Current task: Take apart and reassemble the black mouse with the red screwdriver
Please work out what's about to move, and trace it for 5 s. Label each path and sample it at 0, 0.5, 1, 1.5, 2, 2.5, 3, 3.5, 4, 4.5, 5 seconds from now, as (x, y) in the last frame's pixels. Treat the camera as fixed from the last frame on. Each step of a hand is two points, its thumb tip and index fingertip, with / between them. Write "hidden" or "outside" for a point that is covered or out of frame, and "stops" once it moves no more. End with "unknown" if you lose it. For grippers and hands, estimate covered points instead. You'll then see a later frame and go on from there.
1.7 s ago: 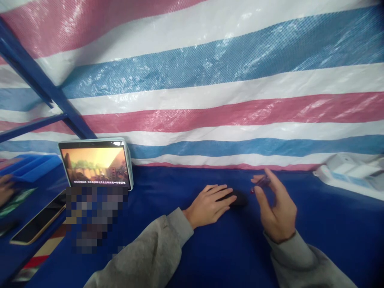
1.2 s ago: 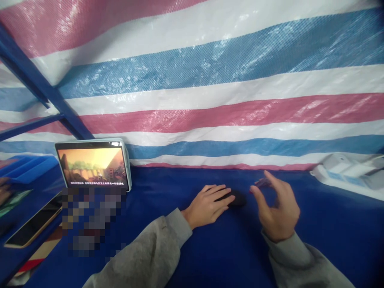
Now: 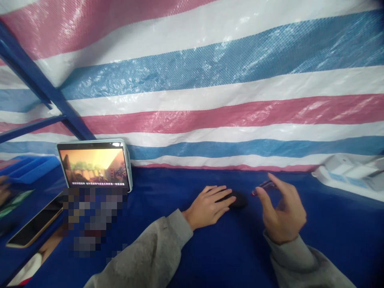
right hand: (259, 189)/(270, 174) (259, 189)/(266, 172) (257, 189)/(266, 173) (257, 189)/(266, 172) (258, 188)/(267, 173) (261, 190)/(271, 173) (257, 191)/(262, 175) (259, 190)/(267, 174) (256, 191)/(263, 175) (258, 191)/(266, 174) (258, 192)/(267, 175)

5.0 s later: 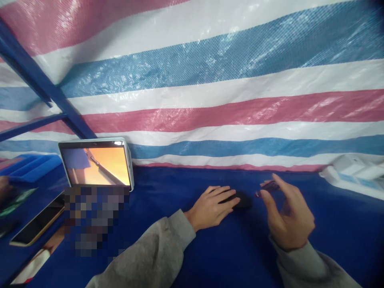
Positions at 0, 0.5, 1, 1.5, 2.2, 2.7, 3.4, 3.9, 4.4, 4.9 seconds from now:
red screwdriver with clear handle: (261, 192) (262, 199) (265, 216) (266, 213) (266, 208) (266, 200) (270, 197) (248, 214) (236, 236) (232, 237)
black mouse base: (238, 201) (239, 209) (241, 222) (241, 221) (241, 218) (238, 212) (236, 210) (228, 203) (225, 205) (230, 212)
black mouse top shell: hidden hidden hidden hidden hidden hidden hidden (228, 199) (224, 200) (230, 208)
left hand: (234, 211)/(240, 201) (237, 221)/(242, 209) (238, 237)/(243, 223) (238, 237)/(243, 223) (235, 230)/(243, 219) (231, 222)/(240, 213) (230, 221)/(239, 211) (225, 211)/(230, 193) (221, 199)/(223, 190) (224, 203)/(228, 195)
right hand: (264, 193)/(274, 176) (262, 196)/(269, 178) (266, 210)/(273, 198) (269, 210)/(275, 194) (269, 207)/(274, 190) (268, 201)/(281, 181) (269, 201)/(290, 181) (249, 211)/(249, 196) (240, 234)/(240, 232) (234, 217)/(232, 197)

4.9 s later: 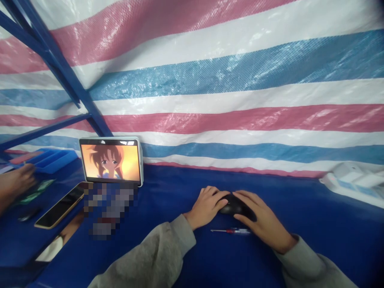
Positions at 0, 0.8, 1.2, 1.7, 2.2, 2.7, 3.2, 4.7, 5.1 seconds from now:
black mouse base: (232, 210) (234, 215) (234, 213) (232, 214) (233, 214) (233, 215) (237, 217) stops
black mouse top shell: (233, 204) (235, 207) (235, 199) (233, 193) stops
green and brown circuit board: hidden hidden (232, 213) (231, 213) (231, 213) (232, 210) (240, 192) stops
left hand: (227, 200)/(231, 194) (228, 225)/(232, 199) (229, 208)/(229, 191) (217, 192)/(220, 184) (224, 204)/(225, 199) (231, 212)/(229, 205) (235, 197)/(234, 187) (235, 202)/(232, 183) (233, 198)/(230, 184)
right hand: (236, 213)/(234, 196) (235, 218)/(233, 201) (242, 205)/(237, 192) (245, 197)/(242, 184) (245, 198)/(240, 189) (251, 195)/(246, 188) (241, 196)/(241, 181) (251, 199)/(251, 207) (246, 199)/(248, 183)

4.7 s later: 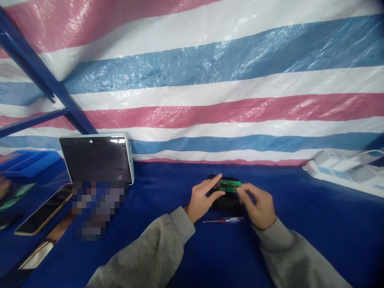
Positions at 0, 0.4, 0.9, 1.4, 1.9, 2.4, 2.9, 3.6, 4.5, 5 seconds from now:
green and brown circuit board: (229, 186) (228, 183) (228, 184) (227, 185) (228, 185) (229, 185) (228, 184) (229, 185) (222, 199) (223, 201)
left hand: (225, 194)/(222, 176) (223, 190)/(221, 177) (222, 190)/(221, 177) (222, 190)/(221, 177) (223, 191)/(222, 177) (223, 190)/(222, 177) (222, 190)/(222, 177) (225, 195)/(224, 178) (221, 201)/(217, 193) (223, 204)/(218, 196)
right hand: (239, 189)/(240, 198) (235, 190)/(237, 175) (236, 191)/(235, 177) (235, 191)/(235, 178) (237, 192)/(236, 178) (236, 191)/(236, 178) (236, 192)/(235, 178) (238, 190)/(236, 194) (245, 185)/(239, 187) (244, 185)/(239, 187)

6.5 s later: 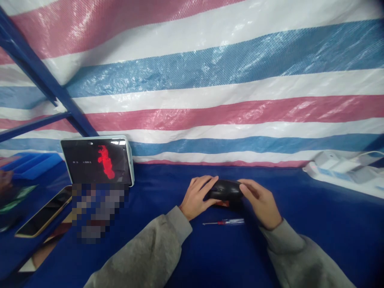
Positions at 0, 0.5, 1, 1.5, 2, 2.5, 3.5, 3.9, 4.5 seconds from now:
black mouse base: (227, 206) (227, 206) (227, 206) (227, 206) (226, 206) (226, 206) (226, 204) (225, 194) (221, 191)
left hand: (221, 200)/(219, 178) (223, 213)/(220, 176) (221, 211)/(222, 181) (221, 210)/(223, 182) (221, 209)/(222, 183) (221, 210)/(223, 184) (221, 207)/(222, 183) (221, 200)/(221, 184) (218, 193)/(219, 182)
right hand: (239, 188)/(236, 182) (234, 203)/(230, 181) (230, 206)/(223, 188) (231, 205)/(223, 190) (230, 204)/(222, 189) (229, 205)/(221, 190) (233, 204)/(225, 187) (233, 193)/(229, 187) (237, 225)/(236, 220)

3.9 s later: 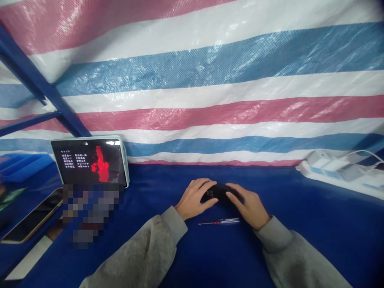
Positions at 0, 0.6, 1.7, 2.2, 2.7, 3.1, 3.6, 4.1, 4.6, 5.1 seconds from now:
red screwdriver with clear handle: (220, 222) (220, 222) (228, 187) (226, 187) (227, 187) (227, 187) (230, 188) (246, 184) (250, 177) (246, 185)
black mouse base: (221, 194) (217, 191) (212, 191) (212, 191) (212, 191) (212, 191) (212, 191) (212, 190) (216, 191) (218, 192)
left hand: (217, 200)/(217, 184) (214, 194)/(214, 182) (206, 184)/(208, 184) (205, 183)/(208, 184) (206, 183)/(206, 184) (207, 185)/(207, 186) (210, 190)/(212, 188) (217, 198)/(216, 182) (215, 199)/(222, 188) (215, 199)/(222, 191)
right hand: (228, 193)/(224, 187) (233, 225)/(232, 219) (237, 190)/(236, 187) (237, 191)/(236, 187) (237, 190)/(237, 187) (238, 189)/(236, 185) (241, 186)/(238, 184) (261, 180)/(259, 180) (266, 171)/(261, 171) (248, 179)/(246, 178)

